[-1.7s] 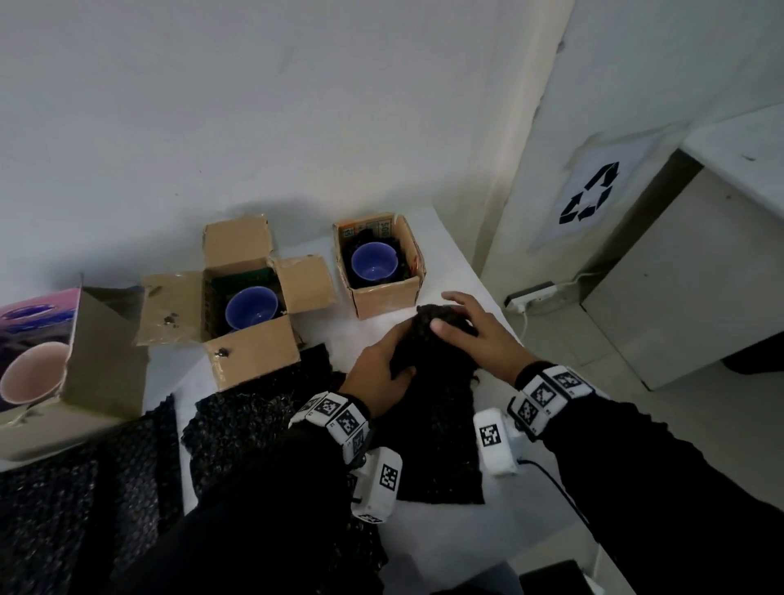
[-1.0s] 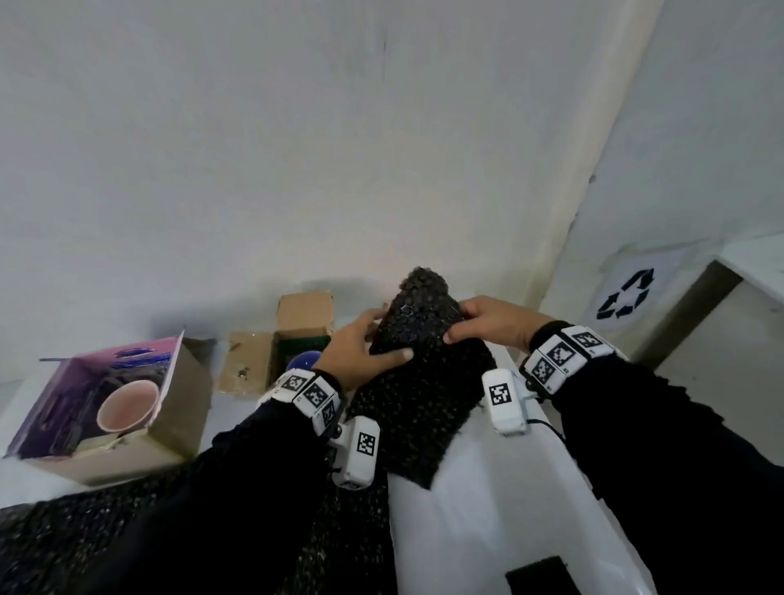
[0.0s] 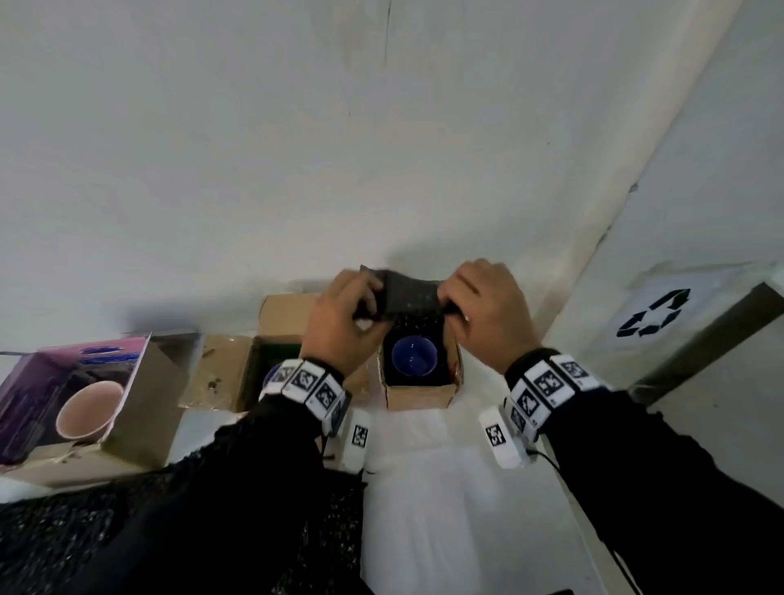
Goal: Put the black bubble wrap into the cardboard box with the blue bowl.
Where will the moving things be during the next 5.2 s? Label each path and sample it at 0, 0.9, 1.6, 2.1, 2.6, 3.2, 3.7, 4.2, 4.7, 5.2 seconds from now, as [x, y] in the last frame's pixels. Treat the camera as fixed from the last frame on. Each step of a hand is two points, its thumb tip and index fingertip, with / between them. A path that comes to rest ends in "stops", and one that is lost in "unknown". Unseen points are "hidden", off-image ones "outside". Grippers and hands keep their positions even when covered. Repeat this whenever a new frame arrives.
black bubble wrap sheet: [410, 297] [411, 356] [420, 371] [420, 376] [422, 378] [422, 383] [414, 389] [416, 398] [419, 398] [424, 398]
small cardboard box with lid: [419, 371] [419, 371] [419, 371] [419, 371] [419, 371] [419, 371] [416, 380] [413, 376] [416, 380] [423, 395]
left hand: [384, 318]/[372, 309] [385, 427]/[386, 424] [411, 452]/[385, 443] [400, 459]/[385, 443] [383, 307]/[362, 309] [399, 374]/[400, 352] [402, 384]/[395, 367] [408, 386]/[395, 388] [404, 385]/[394, 387] [396, 401]/[384, 402]
right hand: [454, 304]/[450, 300] [448, 430]/[436, 417] [441, 451]/[453, 449] [435, 450]/[447, 444] [464, 322]/[463, 341] [457, 376]/[452, 372] [433, 400]/[436, 384] [429, 395]/[434, 386] [431, 395]/[436, 381] [458, 406]/[471, 413]

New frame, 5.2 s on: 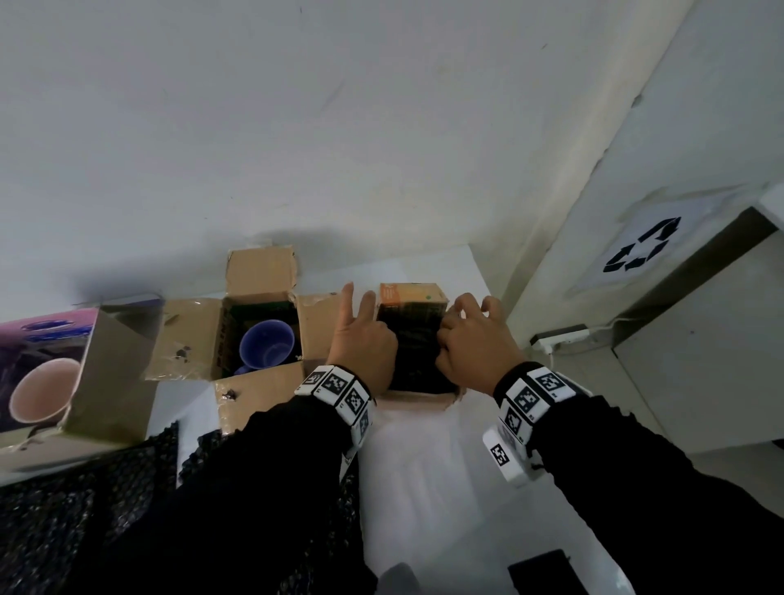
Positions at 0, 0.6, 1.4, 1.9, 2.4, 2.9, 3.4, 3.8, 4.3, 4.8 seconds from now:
black bubble wrap sheet: [414, 350] [406, 352] [403, 354] [400, 341] [388, 356] [394, 362] [394, 361] [395, 360] [395, 357] [404, 350]
left hand: [385, 355]/[372, 357] [404, 365]/[381, 365] [400, 406]/[379, 372] [359, 387]/[367, 369] [365, 399]/[361, 367] [376, 405]/[365, 362] [376, 402]/[370, 362] [377, 394]/[369, 366] [390, 400]/[374, 367] [402, 404]/[387, 395]
right hand: [450, 355]/[463, 361] [439, 348]/[434, 344] [447, 366]/[446, 355] [402, 375]/[378, 371] [394, 347]/[384, 335] [390, 325]/[382, 322] [399, 341]/[383, 327] [399, 339]/[393, 334] [399, 334]/[391, 323] [430, 341]/[439, 338]

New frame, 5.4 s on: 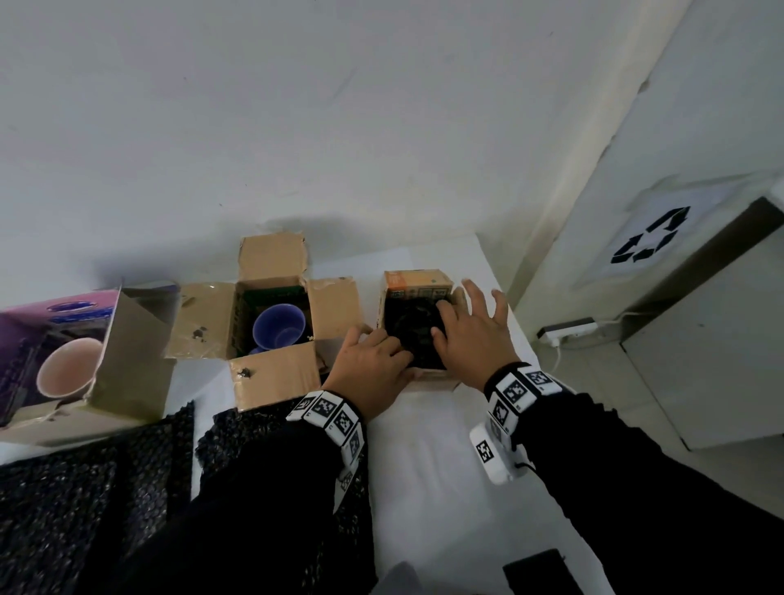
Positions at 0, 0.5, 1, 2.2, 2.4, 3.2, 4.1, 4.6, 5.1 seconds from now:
left hand: [415, 366]/[400, 366] [415, 370]/[402, 369] [411, 373]/[415, 361] [407, 381]/[394, 352] [408, 381]/[390, 339] [400, 384]/[392, 343] [421, 381]/[402, 357] [435, 376]/[412, 362] [404, 391]/[410, 365]
right hand: [437, 326]/[446, 313] [427, 327]/[440, 318] [440, 361]/[445, 355] [451, 324]/[458, 326] [443, 284]/[453, 299] [434, 272]/[435, 270] [457, 375]/[449, 383] [447, 370]/[470, 357] [442, 378]/[467, 357]

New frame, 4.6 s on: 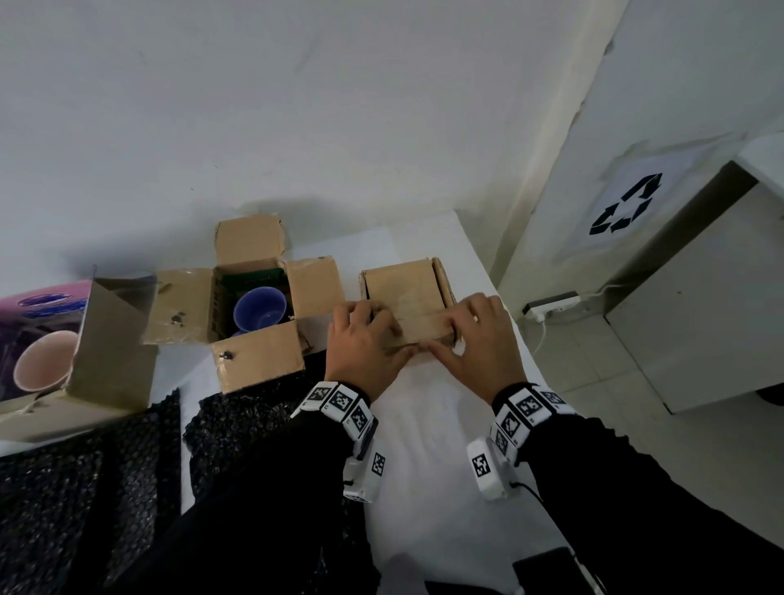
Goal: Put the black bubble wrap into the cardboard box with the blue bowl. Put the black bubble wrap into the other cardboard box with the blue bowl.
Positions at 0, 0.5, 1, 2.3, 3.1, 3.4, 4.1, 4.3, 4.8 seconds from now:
small cardboard box with lid: [407, 304] [406, 306] [406, 280] [417, 270] stops
small black bubble wrap piece: hidden hidden hidden [283, 447] [326, 445] [288, 425] [327, 421] [330, 396] [297, 288]
black bubble wrap piece: [239, 420] [239, 420] [239, 420] [268, 453] [279, 453] [259, 451] [289, 433] [289, 427] [208, 344]
left hand: [417, 347]/[393, 335] [387, 364]/[391, 339] [392, 325]/[377, 288] [238, 490]/[222, 453] [238, 473]/[237, 458] [245, 474]/[246, 445] [253, 481]/[242, 429] [235, 454]/[233, 444] [88, 376]/[108, 332]
right hand: [427, 341]/[449, 327] [423, 348]/[447, 327] [433, 314]/[442, 296] [280, 457]/[286, 449] [340, 412]/[336, 410] [287, 434]/[296, 406] [327, 408]/[360, 427] [337, 386]/[363, 414] [303, 305]/[307, 294]

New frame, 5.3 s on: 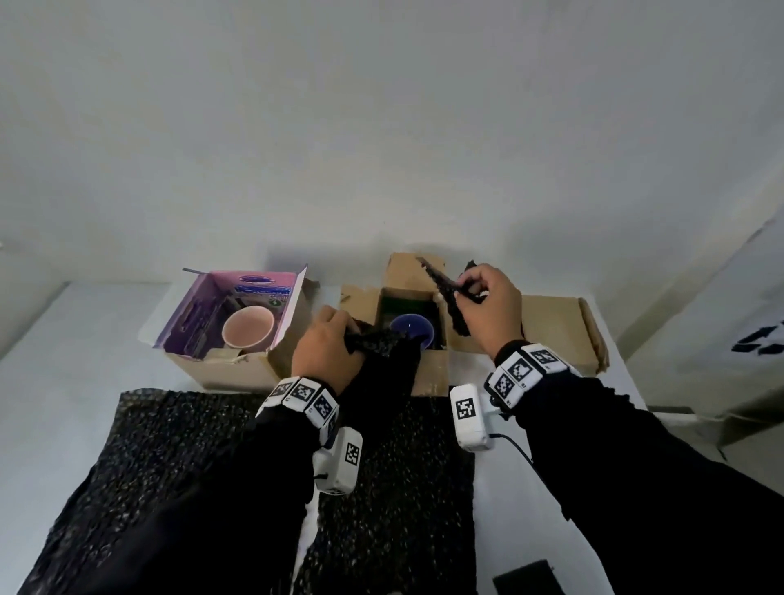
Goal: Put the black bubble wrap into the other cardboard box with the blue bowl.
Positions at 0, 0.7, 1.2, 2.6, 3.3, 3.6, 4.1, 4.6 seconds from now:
small black bubble wrap piece: [451, 294] [409, 294] [404, 295] [418, 299] stops
black bubble wrap piece: [382, 366] [375, 350] [379, 352] [418, 372] [413, 326] [408, 347] [407, 345] [401, 340]
left hand: [356, 352]/[352, 337] [360, 358]/[364, 347] [358, 355]/[360, 340] [407, 405]/[380, 362] [377, 319]/[387, 305] [396, 350]/[393, 346] [395, 338]/[387, 329] [385, 345]/[388, 325]
right hand: [460, 297]/[459, 284] [410, 320]/[406, 304] [409, 301]/[418, 306] [444, 353]/[442, 349] [439, 311]/[439, 298] [429, 350]/[418, 347] [433, 336]/[421, 331] [414, 354]/[419, 351]

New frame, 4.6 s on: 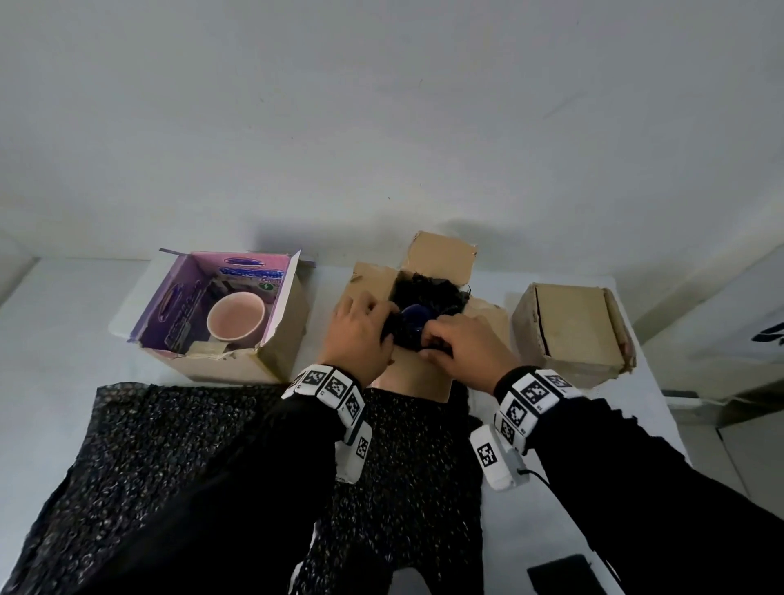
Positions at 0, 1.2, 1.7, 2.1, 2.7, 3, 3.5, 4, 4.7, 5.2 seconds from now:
small black bubble wrap piece: [431, 292] [431, 292] [431, 292] [420, 290] [413, 291] [414, 291] [426, 295] stops
long black bubble wrap sheet: [404, 485] [404, 485] [404, 485] [404, 485] [404, 485] [404, 485] [404, 485] [404, 485] [393, 515] [405, 502]
left hand: [388, 340]/[392, 318] [391, 343]/[410, 342] [396, 333]/[403, 336] [394, 338]/[406, 318] [391, 335]/[416, 302] [395, 323]/[401, 314] [424, 359]/[414, 332] [429, 355]/[413, 346] [365, 448]/[363, 401] [389, 442]/[377, 395]
right hand: [421, 350]/[426, 347] [425, 347]/[431, 345] [425, 350]/[425, 342] [443, 307]/[431, 291] [430, 296]/[422, 297] [440, 304]/[446, 313] [430, 315]/[447, 316] [436, 364]/[442, 354] [429, 460]/[421, 436] [437, 438]/[438, 409]

